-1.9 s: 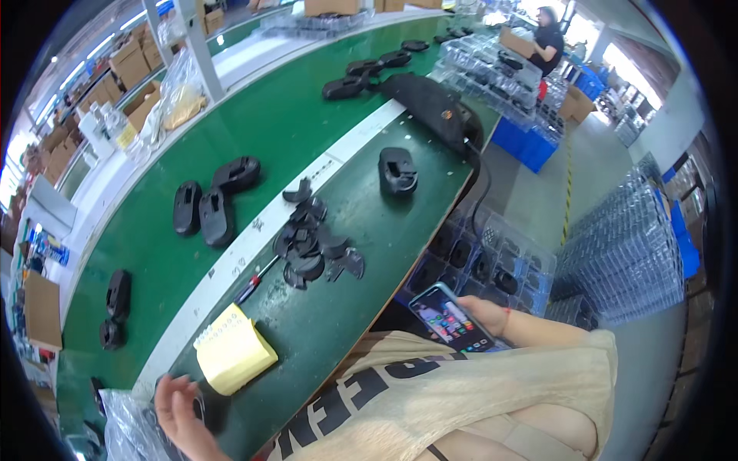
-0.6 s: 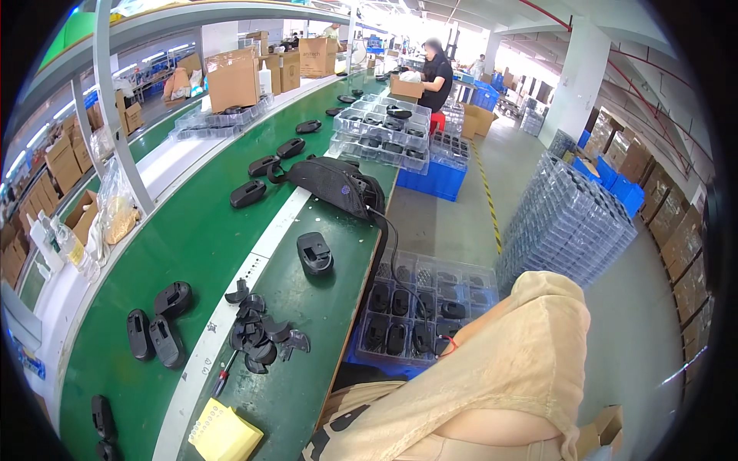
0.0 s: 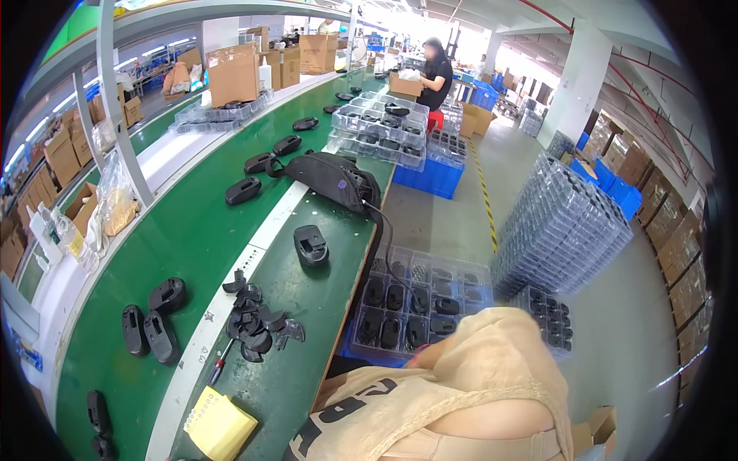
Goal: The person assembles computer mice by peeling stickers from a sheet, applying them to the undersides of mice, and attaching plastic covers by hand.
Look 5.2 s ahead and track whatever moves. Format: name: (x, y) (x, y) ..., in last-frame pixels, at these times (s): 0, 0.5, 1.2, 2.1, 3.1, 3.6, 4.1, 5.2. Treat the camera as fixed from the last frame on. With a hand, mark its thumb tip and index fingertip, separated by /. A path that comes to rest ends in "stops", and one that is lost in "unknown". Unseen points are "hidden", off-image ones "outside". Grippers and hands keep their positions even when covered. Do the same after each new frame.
black computer mouse: (103, 448) (103, 448) (103, 448) hidden (170, 442) stops
black computer mouse: (98, 411) (98, 411) (98, 411) (98, 411) (97, 430) hidden hidden hidden
black computer mouse: (160, 337) (160, 337) (160, 337) (160, 337) (168, 329) (295, 163) (454, 317) (421, 277)
black computer mouse: (167, 295) (167, 295) (167, 295) (167, 295) (153, 332) (313, 201) (467, 311) (445, 287)
left hand: outside/(167, 454) outside/(173, 458) outside unknown
right hand: (391, 375)/(389, 372) (402, 391)/(398, 392) (403, 368)/(404, 377) (382, 356)/(364, 351) (144, 333)/(154, 329) (309, 155)/(293, 159) (460, 305)/(460, 311) (423, 281)/(428, 277)

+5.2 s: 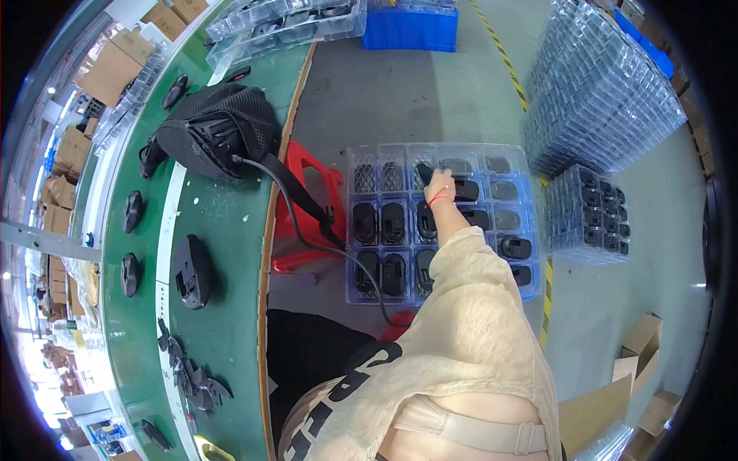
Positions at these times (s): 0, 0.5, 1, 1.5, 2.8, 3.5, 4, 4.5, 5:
black computer mouse: hidden (189, 432) (418, 152) (391, 168) stops
black computer mouse: (155, 434) (155, 434) (155, 434) (155, 434) (181, 423) (377, 200) (373, 191) (369, 182) (364, 173)
black computer mouse: (130, 274) (130, 274) (130, 274) (130, 274) (130, 274) (130, 274) (130, 274) (135, 331) (191, 365)
left hand: outside (199, 442)/(161, 422) (126, 405)/(104, 398) outside (192, 439)/(162, 418) outside/(234, 452) outside/(204, 450) (148, 341)/(124, 324) (197, 381)/(195, 357)
right hand: (429, 183)/(436, 175) (329, 254)/(305, 228) (418, 158)/(429, 146) (403, 184)/(403, 183) (200, 422)/(169, 392) (375, 192)/(380, 190) (384, 144)/(386, 137) (200, 368)/(181, 368) (204, 380)/(177, 323)

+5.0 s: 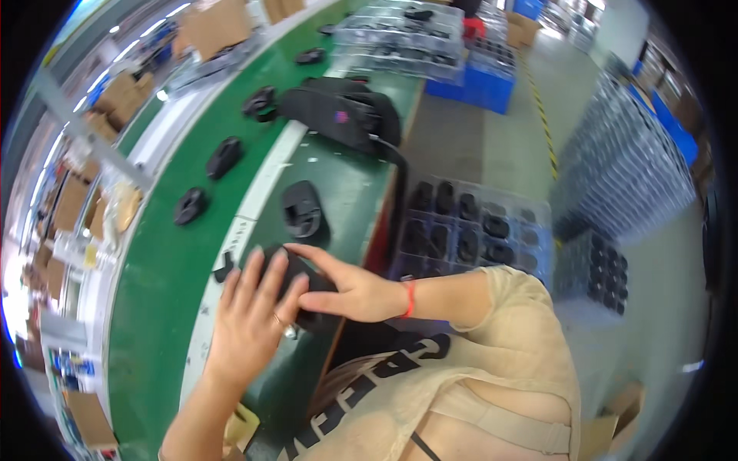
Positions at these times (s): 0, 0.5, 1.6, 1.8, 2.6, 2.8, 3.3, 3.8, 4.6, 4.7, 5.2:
black computer mouse: (295, 282) (496, 236) hidden hidden hidden hidden hidden (491, 202) stops
black computer mouse: (190, 205) (190, 205) (190, 205) (190, 205) (171, 191) (198, 170) (175, 164) (538, 205) (539, 248) (535, 242) (529, 239)
black computer mouse: (224, 157) (224, 157) (224, 157) (224, 157) (224, 157) (224, 157) (188, 184) (529, 218) (537, 247) stops
left hand: (278, 309)/(299, 278) (229, 379)/(202, 347) (207, 435)/(190, 417) (218, 443)/(199, 430) (240, 446)/(224, 439) (239, 445)/(224, 439) (230, 437)/(220, 430) (246, 416)/(233, 409) (264, 430)/(253, 408) (261, 429)/(250, 407) (261, 420)/(245, 398)
right hand: (304, 300)/(290, 243) (499, 232)/(498, 237) (502, 148)/(502, 140) (346, 161)/(336, 152) (178, 202)/(187, 193) (201, 170)/(212, 177) (186, 163)/(194, 163) (543, 213)/(541, 215) (533, 250)/(542, 251) (533, 244)/(540, 241) (521, 255)/(528, 248)

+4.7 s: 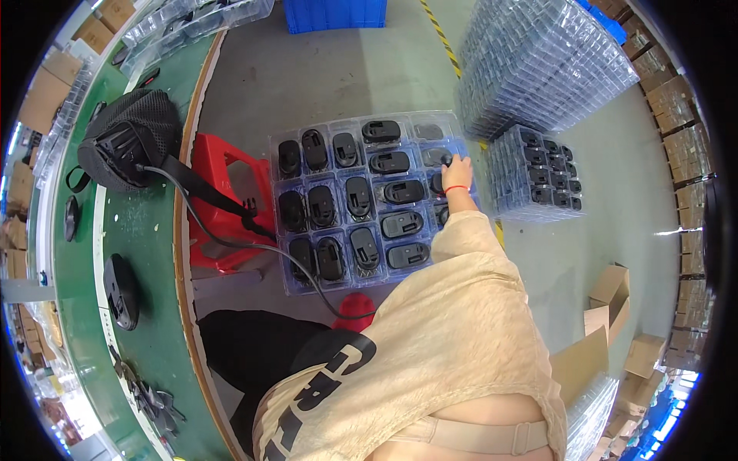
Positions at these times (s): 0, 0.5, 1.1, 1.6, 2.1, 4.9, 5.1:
right hand: (446, 165)/(455, 159) (435, 180)/(443, 169) (414, 177)/(416, 172) (319, 99)/(299, 69) unknown

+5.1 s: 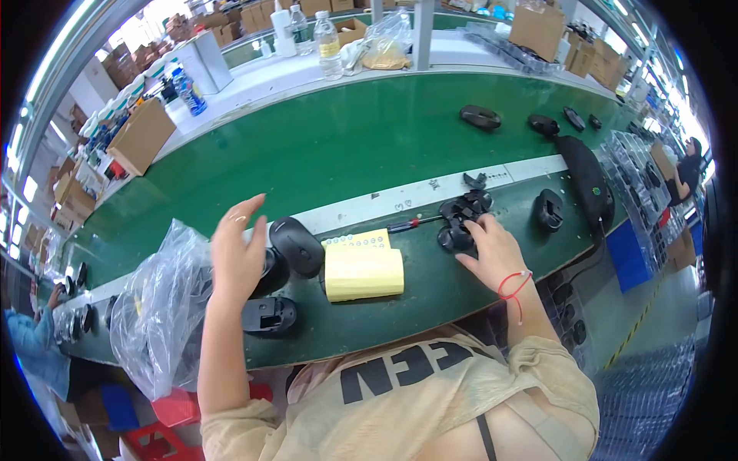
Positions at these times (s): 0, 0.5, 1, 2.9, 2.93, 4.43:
black computer mouse: (296, 245) (305, 250) (278, 220) (295, 236) (303, 237) (322, 252)
black plastic battery cover: hidden (476, 232) (347, 222) (353, 227) (353, 236) (357, 276)
left hand: (261, 227)/(251, 204) (296, 254)/(305, 218) (265, 219)/(280, 204) (256, 238)/(298, 215) (268, 239)/(305, 216) (324, 257)/(298, 236)
right hand: (459, 252)/(463, 230) (473, 229)/(473, 222) (381, 226)/(365, 206) (381, 227)/(366, 213) (380, 237)/(363, 224) (354, 259)/(335, 223)

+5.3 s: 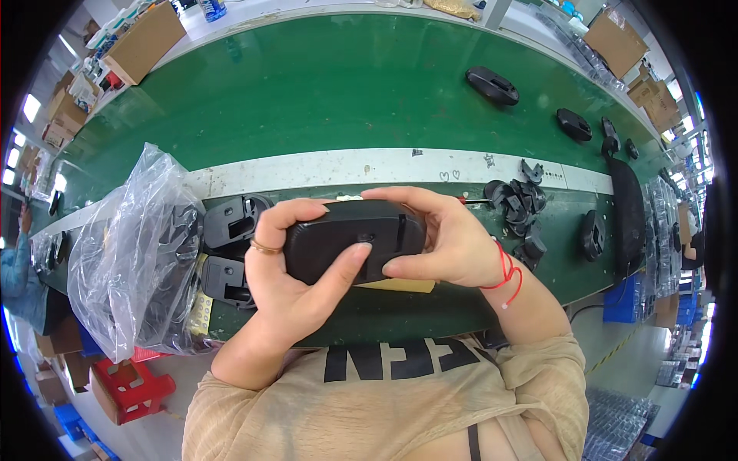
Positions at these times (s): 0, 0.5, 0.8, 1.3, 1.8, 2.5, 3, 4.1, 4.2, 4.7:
black computer mouse: (354, 241) (357, 239) (350, 253) (350, 250) (366, 254) (369, 261) (349, 249) (293, 204) (297, 205) (347, 225)
black plastic battery cover: (394, 254) (401, 255) (400, 275) (400, 263) (415, 259) (421, 265) (399, 264) (302, 240) (309, 246) (353, 274)
small round sticker: hidden hidden hidden hidden hidden hidden hidden (367, 205) (369, 208) (374, 257)
left hand: (365, 255)/(322, 211) (378, 278)/(320, 211) (368, 291)/(315, 218) (370, 283)/(314, 213) (385, 291)/(336, 221) (386, 304)/(338, 233) (373, 307)/(310, 211) (246, 191)/(292, 177) (252, 188)/(308, 177) (299, 204)/(354, 197)
right hand: (387, 267)/(365, 195) (403, 263)/(377, 211) (417, 265)/(373, 210) (390, 273)/(363, 221) (381, 276)/(378, 232) (385, 300)/(369, 230) (418, 255)/(367, 208) (378, 209)/(377, 202) (380, 210)/(380, 204) (385, 262)/(387, 255)

